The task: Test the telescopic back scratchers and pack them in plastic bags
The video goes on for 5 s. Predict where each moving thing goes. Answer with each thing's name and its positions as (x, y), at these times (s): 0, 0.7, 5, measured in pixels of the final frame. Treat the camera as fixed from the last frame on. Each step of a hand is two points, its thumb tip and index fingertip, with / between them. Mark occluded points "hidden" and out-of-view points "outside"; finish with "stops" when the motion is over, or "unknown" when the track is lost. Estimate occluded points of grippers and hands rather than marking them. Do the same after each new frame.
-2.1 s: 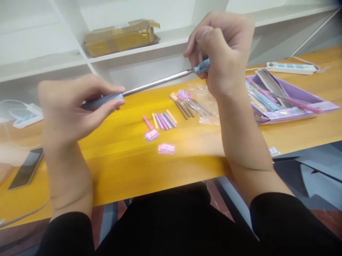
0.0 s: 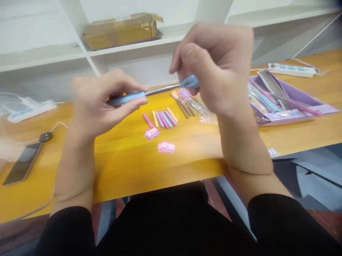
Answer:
blue telescopic back scratcher: (152, 92) (136, 98) (147, 43)
left hand: (143, 97)/(142, 93) (128, 100)/(138, 96) unknown
right hand: (176, 50)/(178, 79) (155, 95)/(159, 99) (265, 28)/(279, 22)

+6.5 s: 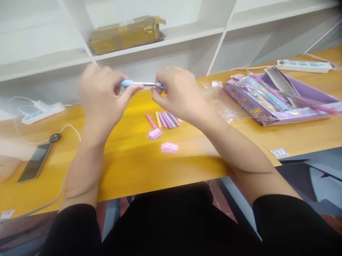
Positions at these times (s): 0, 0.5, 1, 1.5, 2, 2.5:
blue telescopic back scratcher: (138, 84) (134, 81) (134, 82) (134, 80) (132, 77) (130, 74)
left hand: (148, 85)/(125, 90) (139, 81)/(118, 91) (137, 86)/(119, 88) (138, 83)/(115, 90) (155, 110)/(136, 69) (135, 76)/(115, 78)
right hand: (157, 90)/(158, 93) (160, 86)/(157, 86) (154, 88)/(153, 96) (151, 90)/(156, 91) (154, 83)/(159, 88) (153, 77)/(161, 81)

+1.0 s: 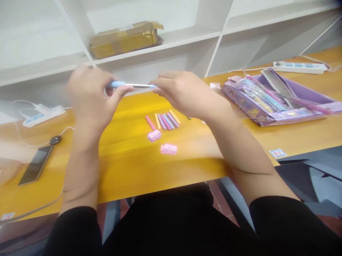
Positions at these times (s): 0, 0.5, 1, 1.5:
blue telescopic back scratcher: (134, 85) (133, 84) (131, 82) (129, 78)
left hand: (136, 90)/(119, 92) (137, 87)/(115, 94) (154, 113)/(135, 73) (134, 80)/(115, 82)
right hand: (153, 91)/(152, 99) (150, 93)/(154, 94) (153, 87)/(157, 91) (151, 82)/(160, 85)

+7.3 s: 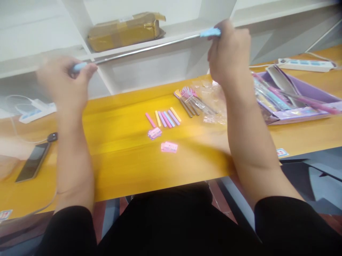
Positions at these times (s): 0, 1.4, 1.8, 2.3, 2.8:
blue telescopic back scratcher: (140, 50) (127, 73) (128, 74) (128, 76) (129, 79)
left hand: (93, 63)/(86, 70) (126, 72)/(110, 83) (127, 71)/(111, 82) (130, 73)/(112, 83) (130, 75)/(113, 83)
right hand: (221, 38)/(211, 36) (167, 75)/(154, 72) (165, 77)/(155, 73) (162, 81)/(156, 79) (164, 84)/(158, 81)

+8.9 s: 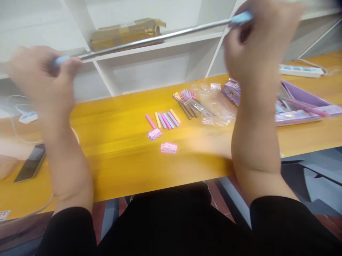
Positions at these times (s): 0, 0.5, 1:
blue telescopic back scratcher: (149, 41) (139, 85) (133, 82)
left hand: (77, 54)/(70, 70) (137, 81)/(120, 96) (132, 78)/(110, 95)
right hand: (234, 35)/(229, 24) (165, 86)/(164, 89) (158, 82)/(160, 85)

